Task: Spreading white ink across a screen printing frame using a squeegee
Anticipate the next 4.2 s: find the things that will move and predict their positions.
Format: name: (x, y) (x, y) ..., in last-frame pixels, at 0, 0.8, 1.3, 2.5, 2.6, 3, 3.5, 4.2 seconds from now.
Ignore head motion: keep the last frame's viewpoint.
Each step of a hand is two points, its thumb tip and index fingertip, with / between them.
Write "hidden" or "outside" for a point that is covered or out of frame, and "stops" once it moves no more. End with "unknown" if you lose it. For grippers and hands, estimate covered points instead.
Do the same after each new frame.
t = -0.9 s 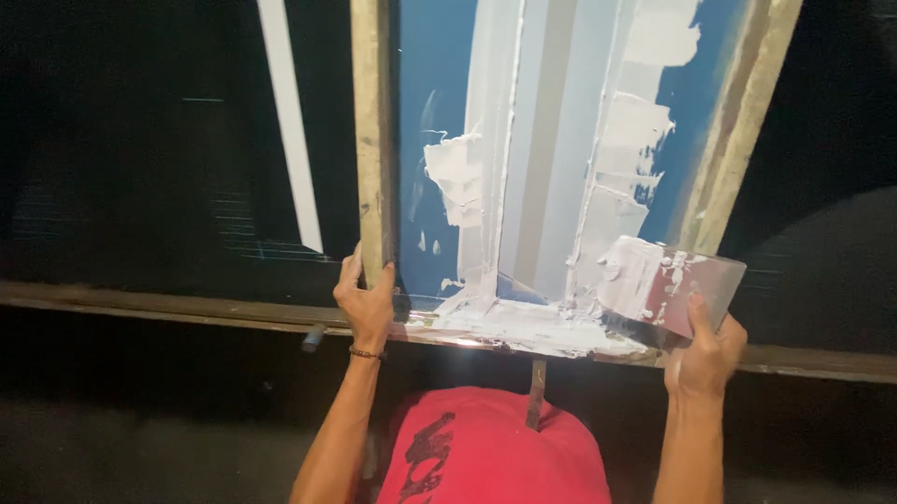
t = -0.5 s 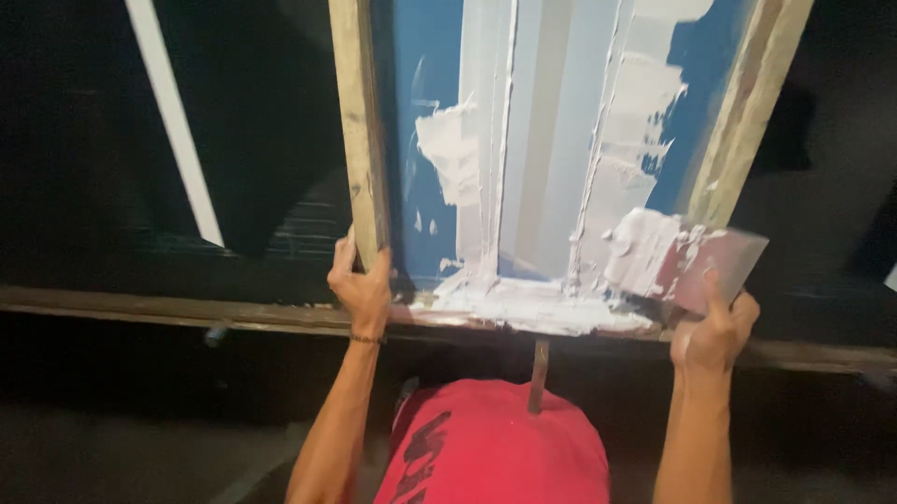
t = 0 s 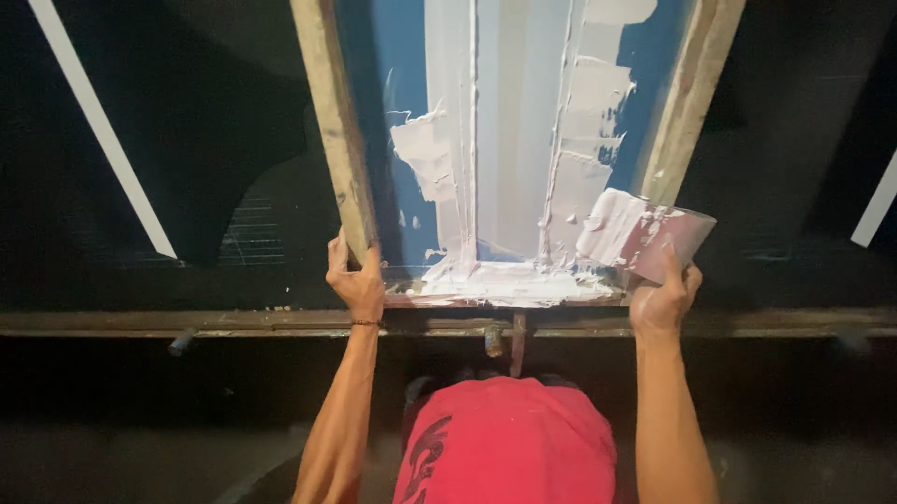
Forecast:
ink-covered reddish squeegee: (646, 239) (641, 237) (630, 236) (628, 207) (629, 207) (587, 226) (485, 267) (482, 268)
left hand: (376, 242)/(349, 219) (380, 243)/(350, 222) (376, 244)/(343, 221) (368, 205)/(338, 179) (370, 205)/(339, 178) (387, 215)/(345, 183) (466, 262)/(463, 248) (457, 270)/(456, 256)
right hand: (667, 240)/(670, 251) (657, 236)/(651, 257) (642, 226)/(638, 251) (647, 202)/(641, 208) (650, 196)/(644, 203) (588, 233)/(594, 224) (501, 269)/(504, 257) (500, 270)/(510, 261)

